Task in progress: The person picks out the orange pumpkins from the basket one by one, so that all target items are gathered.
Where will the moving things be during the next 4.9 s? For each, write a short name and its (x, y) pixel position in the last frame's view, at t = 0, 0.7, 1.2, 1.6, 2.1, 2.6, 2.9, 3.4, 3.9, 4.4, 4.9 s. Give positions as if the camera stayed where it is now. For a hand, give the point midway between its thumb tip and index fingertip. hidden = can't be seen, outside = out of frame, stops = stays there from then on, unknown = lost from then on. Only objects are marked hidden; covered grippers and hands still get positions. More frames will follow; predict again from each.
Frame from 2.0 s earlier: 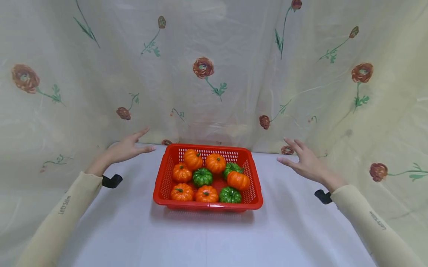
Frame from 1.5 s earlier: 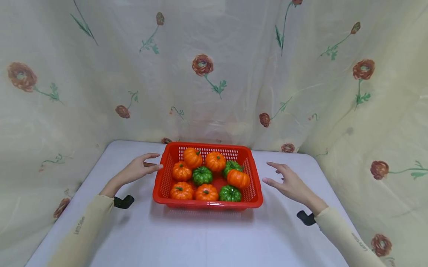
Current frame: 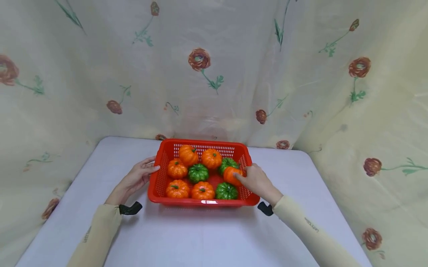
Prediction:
small orange pumpkin: (233, 176) (228, 175) (228, 175) (231, 177) (242, 180) (261, 172) (270, 165) (276, 164) (273, 166) (272, 169) (272, 170)
right hand: (242, 175) (233, 172) (232, 172) (235, 171) (247, 173) (265, 167) (274, 162) (278, 160) (276, 163) (275, 166) (276, 168)

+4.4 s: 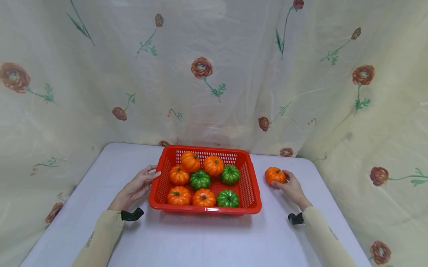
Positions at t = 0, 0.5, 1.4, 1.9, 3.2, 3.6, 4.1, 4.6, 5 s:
right hand: (278, 173) (279, 175) (276, 167) (256, 164) (224, 160) (217, 163) stops

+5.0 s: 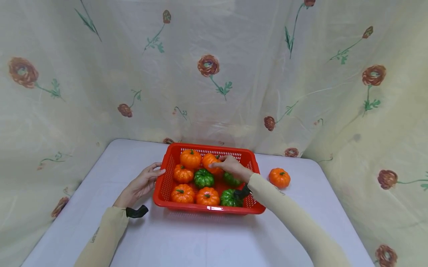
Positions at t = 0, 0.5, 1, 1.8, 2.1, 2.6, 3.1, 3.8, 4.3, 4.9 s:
small orange pumpkin: (212, 163) (219, 167) (231, 167) (274, 171) (294, 173) (305, 182) (301, 182) stops
right hand: (220, 163) (226, 163) (237, 164) (278, 169) (295, 171) (306, 178) (304, 178) (303, 177) (304, 173) (290, 162)

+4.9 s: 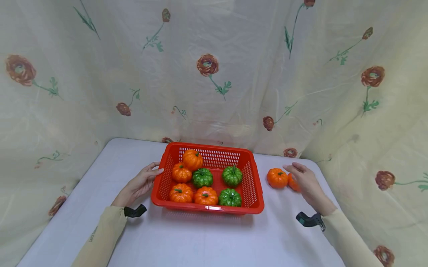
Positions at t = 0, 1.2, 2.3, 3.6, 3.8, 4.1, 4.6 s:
small orange pumpkin: (193, 159) (193, 159) (192, 161) (239, 175) (252, 177) (279, 181) (297, 185)
right hand: (289, 162) (211, 154) (198, 159) (246, 170) (258, 171) (286, 178) unknown

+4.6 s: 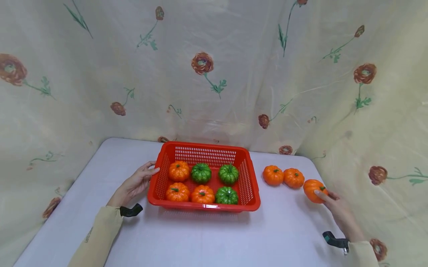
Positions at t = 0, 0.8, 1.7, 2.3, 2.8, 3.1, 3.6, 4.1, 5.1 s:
small orange pumpkin: (292, 182) (316, 187) (314, 184) stops
small orange pumpkin: (203, 195) (203, 195) (203, 195) (203, 195) (203, 195) (203, 195) (203, 195) (202, 195) (209, 182)

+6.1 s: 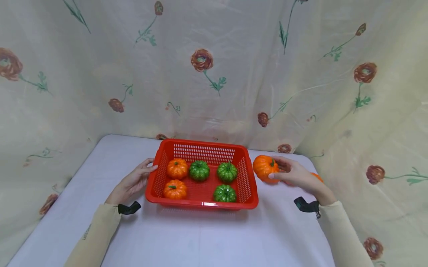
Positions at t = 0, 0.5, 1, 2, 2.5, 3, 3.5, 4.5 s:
small orange pumpkin: (265, 168) (284, 181) (279, 189) (277, 191) stops
right hand: (270, 164) (288, 176) (283, 185) (282, 186) (279, 171) (242, 162) (205, 167) (181, 184)

